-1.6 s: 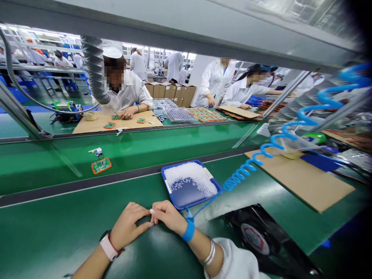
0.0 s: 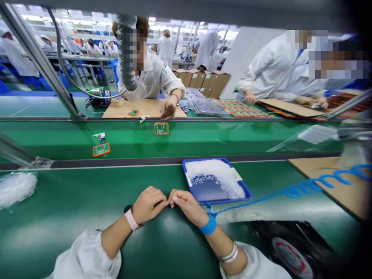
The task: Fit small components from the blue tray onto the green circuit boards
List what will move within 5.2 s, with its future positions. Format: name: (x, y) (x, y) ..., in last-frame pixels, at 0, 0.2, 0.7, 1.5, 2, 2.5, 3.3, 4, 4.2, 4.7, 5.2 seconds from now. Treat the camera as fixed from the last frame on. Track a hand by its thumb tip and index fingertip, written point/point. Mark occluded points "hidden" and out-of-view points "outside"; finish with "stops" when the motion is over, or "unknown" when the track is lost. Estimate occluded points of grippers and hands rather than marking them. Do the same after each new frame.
green circuit board with orange rim: (162, 128) (162, 128) (167, 166) (167, 200) (166, 200) (168, 198) (166, 198) (165, 201) (167, 201) (162, 147) (146, 150)
left hand: (168, 201)/(167, 205) (167, 202)/(166, 205) (166, 175)/(164, 159) (167, 191)/(169, 192) (164, 192)/(165, 196) (165, 193)/(166, 190) (164, 191)/(165, 192) (164, 192)/(166, 195) (167, 198)/(165, 191) (157, 150)/(151, 143) (149, 152)/(145, 143)
right hand: (172, 196)/(172, 206) (174, 197)/(172, 206) (210, 175)/(210, 177) (175, 190)/(174, 195) (168, 192)/(168, 198) (208, 177)/(208, 180) (201, 178)/(200, 182) (170, 193)/(169, 197) (171, 191)/(170, 196) (215, 176)/(215, 179) (212, 177)/(210, 180)

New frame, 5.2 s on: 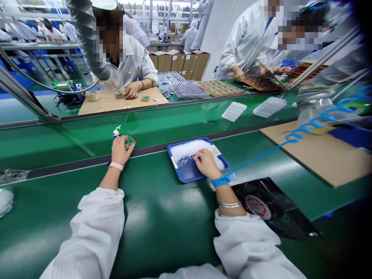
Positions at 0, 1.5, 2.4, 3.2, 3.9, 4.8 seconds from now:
green circuit board with orange rim: (128, 143) (63, 151) stops
green circuit board with orange rim: (119, 96) (119, 96) (119, 96) (119, 96) (119, 96) (151, 166)
left hand: (134, 144)/(129, 137) (145, 177)/(145, 170) (145, 177)/(146, 173) (145, 177)/(147, 173) (137, 169)/(131, 160) (154, 173)/(149, 157)

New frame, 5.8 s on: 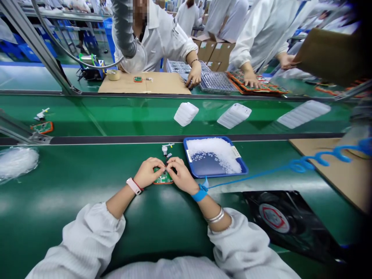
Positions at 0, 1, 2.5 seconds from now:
right hand: (168, 168)/(167, 171) (208, 157)/(208, 159) (168, 167)/(169, 172)

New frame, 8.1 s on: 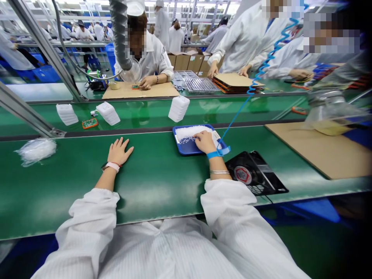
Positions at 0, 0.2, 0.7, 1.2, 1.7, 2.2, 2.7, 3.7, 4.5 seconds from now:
right hand: (197, 138)/(193, 137) (198, 139)/(193, 137) (198, 140)/(194, 138) (198, 140)/(193, 138) (204, 141)/(199, 140) stops

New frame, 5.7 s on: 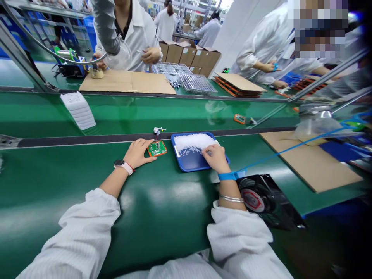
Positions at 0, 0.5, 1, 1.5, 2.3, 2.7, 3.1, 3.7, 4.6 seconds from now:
green circuit board with orange rim: (157, 149) (153, 165) (152, 180) (151, 178) (155, 176) (157, 175) stops
left hand: (157, 158)/(155, 140) (152, 173)/(153, 155) (153, 167)/(154, 169) (153, 168)/(154, 171) (153, 169)/(154, 166) (154, 169)/(155, 166) (154, 168)/(156, 167) (156, 167)/(158, 167) (153, 166)/(156, 169)
right hand: (203, 151)/(203, 154) (200, 148)/(199, 151) (156, 166)/(156, 169) (158, 168)/(158, 172) (203, 150)/(203, 154) (202, 149)/(201, 153) (202, 150)/(201, 153) (172, 159)/(169, 164) (158, 164)/(158, 170)

